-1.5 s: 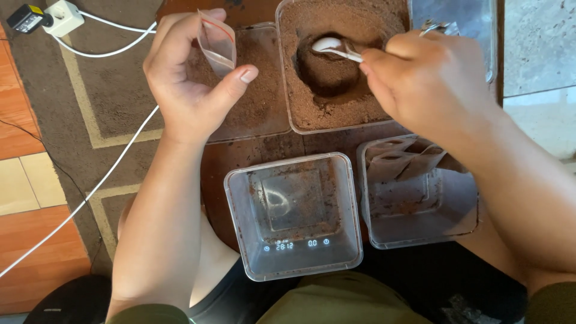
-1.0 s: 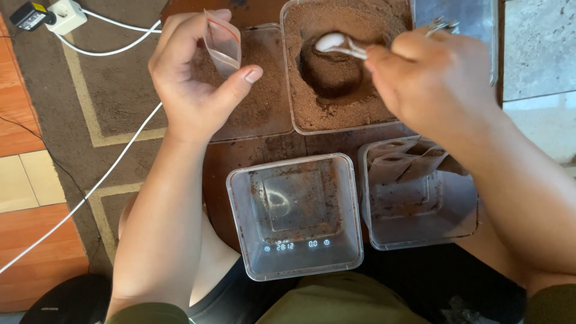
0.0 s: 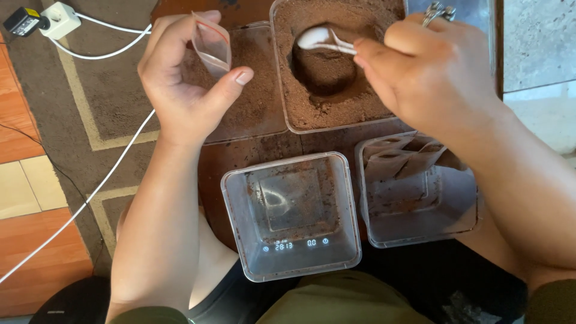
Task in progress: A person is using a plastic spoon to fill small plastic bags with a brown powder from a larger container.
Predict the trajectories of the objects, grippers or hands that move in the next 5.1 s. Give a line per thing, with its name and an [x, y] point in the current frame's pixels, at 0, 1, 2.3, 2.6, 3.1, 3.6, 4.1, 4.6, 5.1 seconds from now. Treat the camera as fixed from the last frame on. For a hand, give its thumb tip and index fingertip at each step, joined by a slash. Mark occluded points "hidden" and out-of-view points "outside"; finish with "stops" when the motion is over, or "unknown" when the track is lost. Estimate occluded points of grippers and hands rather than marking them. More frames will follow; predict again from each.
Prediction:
white plastic spoon: [336, 45] [327, 56] [340, 68] [346, 72] [349, 78] [360, 66] [353, 45] [371, 62] [361, 65]
right hand: [355, 49]/[364, 55] [348, 58]/[356, 65] [365, 69]/[365, 64] [374, 68]/[372, 64] [380, 67]/[372, 69] [404, 45]/[393, 43] [382, 43]/[383, 48] [403, 51]/[416, 70] [393, 52]/[410, 90]

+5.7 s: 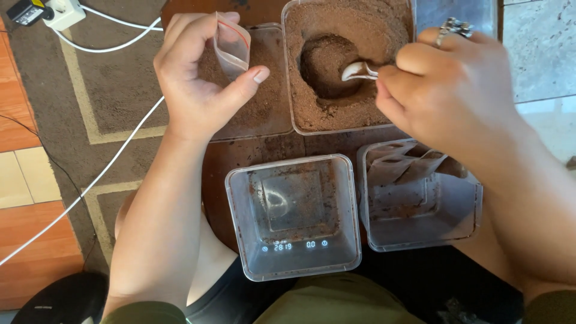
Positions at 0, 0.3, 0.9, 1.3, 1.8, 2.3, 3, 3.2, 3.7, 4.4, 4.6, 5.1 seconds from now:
white plastic spoon: [365, 73] [364, 75] [364, 72] [357, 75] [359, 73] [353, 62] [367, 71] [362, 77] [345, 71] [345, 58] [356, 56] [373, 80]
right hand: [394, 62]/[410, 99] [386, 66]/[406, 97] [391, 62]/[410, 100] [387, 68]/[398, 100] [395, 63]/[407, 101] [383, 58]/[387, 83] [399, 63]/[405, 90] [395, 67]/[406, 95] [379, 63]/[394, 102] [363, 54]/[382, 73] [380, 56]/[390, 75] [405, 76]/[414, 100]

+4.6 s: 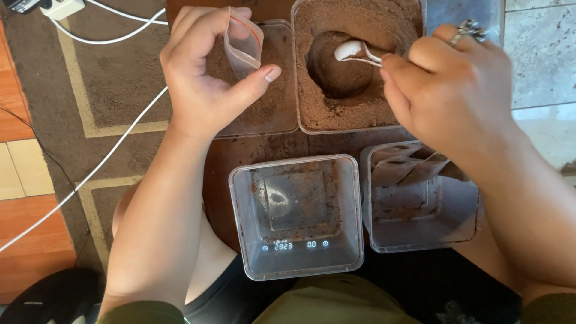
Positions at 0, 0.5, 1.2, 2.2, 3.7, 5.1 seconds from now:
white plastic spoon: [364, 56] [381, 80] [380, 81] [382, 68] [365, 57] [345, 49]
right hand: [389, 56]/[398, 75] [414, 77]/[421, 102] [414, 76]/[420, 96] [419, 65]/[414, 70] [392, 71]/[403, 93] [379, 62]/[370, 59]

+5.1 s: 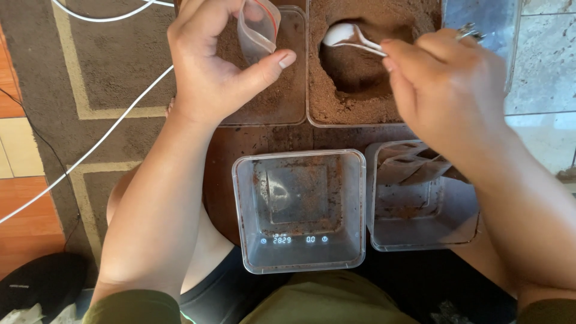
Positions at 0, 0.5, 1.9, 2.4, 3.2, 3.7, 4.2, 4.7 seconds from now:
white plastic spoon: [360, 41] [369, 47] [360, 66] [388, 73] [365, 58] [382, 34] [380, 40] [406, 34]
small clear zip bag with red seal: [257, 31] [258, 29] [258, 29] [260, 30] [261, 30] [263, 30] [269, 28] [277, 37]
left hand: [294, 48]/[249, 32] [295, 48]/[251, 34] [294, 48]/[252, 32] [295, 50]/[252, 31] [296, 54]/[257, 22] [300, 54]/[259, 28] [304, 51]/[264, 22] [312, 60]/[283, 1]
right hand: [394, 57]/[385, 53] [401, 57]/[387, 52] [403, 66]/[386, 59] [446, 47]/[412, 54] [408, 60]/[396, 53] [425, 40]/[411, 47] [414, 44]/[424, 63] [457, 23]/[451, 47]

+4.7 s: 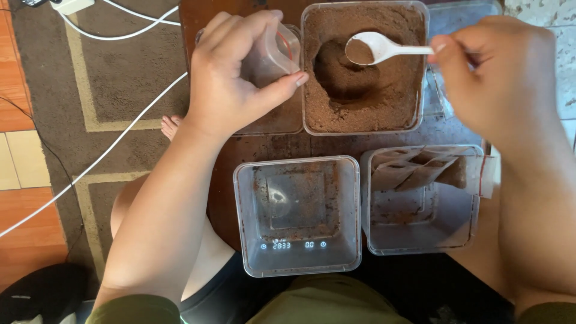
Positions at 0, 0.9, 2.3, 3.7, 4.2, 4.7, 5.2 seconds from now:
white plastic spoon: [393, 50] [369, 63] [381, 58] [378, 58] [380, 64] [390, 59] [418, 35]
small clear zip bag with red seal: [274, 54] [288, 71] [284, 66] [286, 65] [216, 23] [298, 71] [239, 34]
left hand: [306, 74]/[278, 22] [318, 85]/[297, 42] [314, 79]/[287, 34] [313, 80]/[293, 28] [250, 17]/[221, 39] [323, 92]/[303, 42] [280, 44]/[250, 43]
right hand: [439, 39]/[435, 61] [417, 80]/[419, 76] [432, 68]/[432, 76] [426, 65]/[438, 68] [420, 50]/[427, 62] [439, 46]/[437, 68] [458, 37]/[464, 42]

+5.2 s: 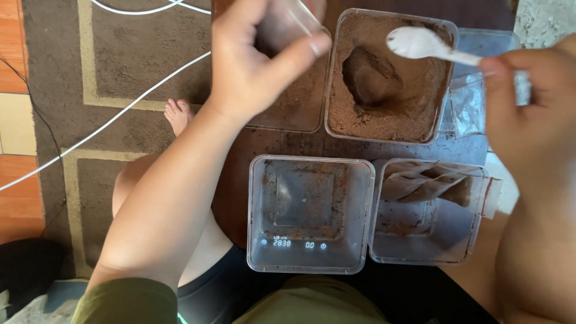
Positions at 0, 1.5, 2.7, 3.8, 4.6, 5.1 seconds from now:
white plastic spoon: [447, 54] [383, 69] [389, 63] [374, 72] [397, 81] [405, 87]
left hand: [326, 41]/[296, 36] [324, 39]/[295, 34] [327, 41]/[300, 33] [327, 41]/[303, 20] [319, 42]/[284, 34] [325, 44]/[293, 32]
right hand: [487, 61]/[490, 67] [409, 82]/[412, 79] [413, 82]/[414, 83] [402, 84]/[401, 84] [422, 95]/[430, 117] [436, 104]/[428, 79]

